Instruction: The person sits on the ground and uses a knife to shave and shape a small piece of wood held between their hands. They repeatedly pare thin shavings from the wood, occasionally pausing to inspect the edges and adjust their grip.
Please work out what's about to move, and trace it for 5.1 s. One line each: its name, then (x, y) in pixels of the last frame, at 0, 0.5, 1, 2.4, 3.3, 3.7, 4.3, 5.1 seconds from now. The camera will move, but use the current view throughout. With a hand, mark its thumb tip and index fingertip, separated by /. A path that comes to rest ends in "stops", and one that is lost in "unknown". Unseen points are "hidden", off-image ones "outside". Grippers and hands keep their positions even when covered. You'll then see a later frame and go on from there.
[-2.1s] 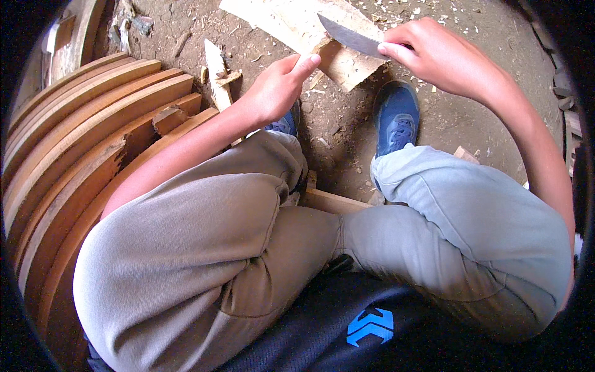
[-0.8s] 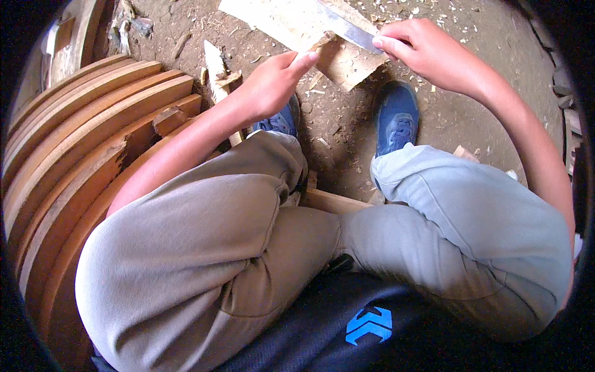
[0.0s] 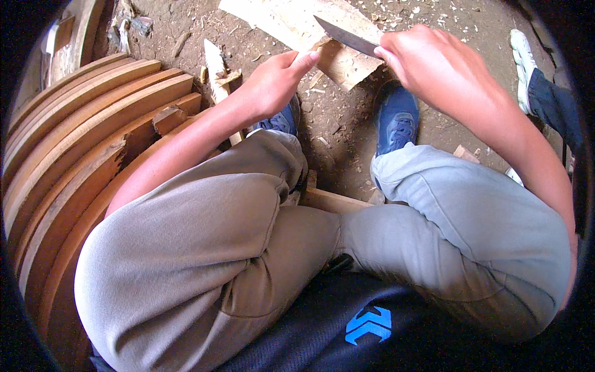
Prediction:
curved knife with wooden handle: (368, 48) (366, 47) (372, 46) (372, 51) (379, 30) (379, 54) (372, 55) (385, 34)
right hand: (385, 52)/(397, 54) (378, 49)/(394, 54) (383, 46)/(394, 49) (389, 58)/(404, 59) (394, 37)/(392, 33) (398, 64)/(395, 57) (396, 71)/(396, 65) (401, 37)/(380, 32)

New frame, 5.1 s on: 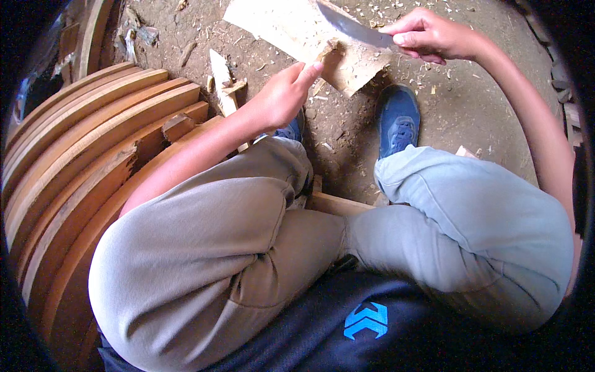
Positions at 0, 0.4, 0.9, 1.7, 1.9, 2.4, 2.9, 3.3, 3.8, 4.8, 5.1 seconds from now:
curved knife with wooden handle: (382, 40) (379, 59) (381, 64) (380, 42) (401, 37) (394, 36) (393, 35) (395, 35) (394, 31) (389, 44) (400, 22)
left hand: (319, 65)/(311, 84) (326, 64)/(310, 95) (331, 66)/(318, 97) (319, 63)/(312, 84) (319, 63)/(312, 89) (314, 64)/(309, 93) (316, 65)/(315, 82) (318, 65)/(316, 83) stops
right hand: (398, 43)/(377, 39) (403, 66)/(392, 57) (404, 75)/(401, 68) (398, 44)/(384, 46) (407, 50)/(388, 33) (404, 51)/(387, 43) (407, 46)/(388, 48) (407, 52)/(392, 47) (408, 37)/(392, 46) (403, 51)/(384, 58) (411, 38)/(396, 42)

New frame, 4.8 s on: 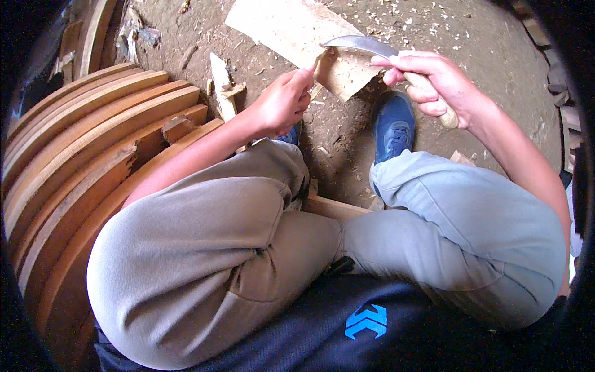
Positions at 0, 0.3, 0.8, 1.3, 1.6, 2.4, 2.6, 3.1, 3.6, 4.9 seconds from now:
curved knife with wooden handle: (386, 51) (396, 30) (391, 46) (389, 62) (371, 36) (383, 57) (384, 60) (390, 59) (388, 54) (391, 42)
left hand: (313, 66)/(309, 92) (314, 69)/(311, 92) (314, 69)/(311, 91) (318, 67)/(313, 89) (315, 69)/(312, 89) (316, 72)/(312, 82) (316, 72)/(307, 82) (315, 72)/(302, 82) (314, 73)/(307, 78) (314, 70)/(304, 84)
right hand: (399, 58)/(381, 65) (407, 45)/(392, 49) (401, 60)/(402, 69) (397, 79)/(385, 61) (403, 59)/(382, 38) (408, 71)/(386, 52) (405, 72)/(383, 54) (406, 70)/(387, 54) (408, 68)/(388, 52) (399, 60)/(388, 60)

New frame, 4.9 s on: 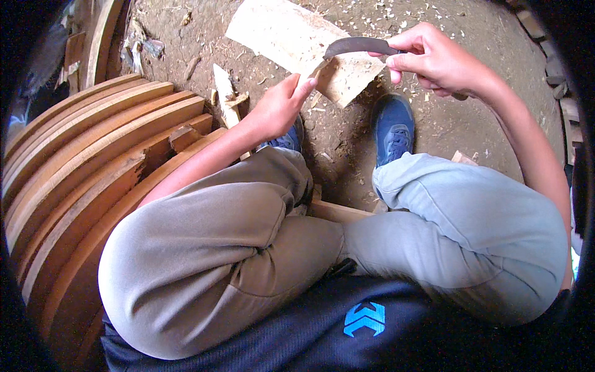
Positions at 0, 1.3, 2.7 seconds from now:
curved knife with wooden handle: (383, 46) (399, 67) (400, 18)
left hand: (312, 79)/(304, 92) (312, 76)/(304, 95) (304, 70)/(303, 89)
right hand: (391, 64)/(381, 64) (409, 80)/(403, 79) (409, 32)/(405, 18)

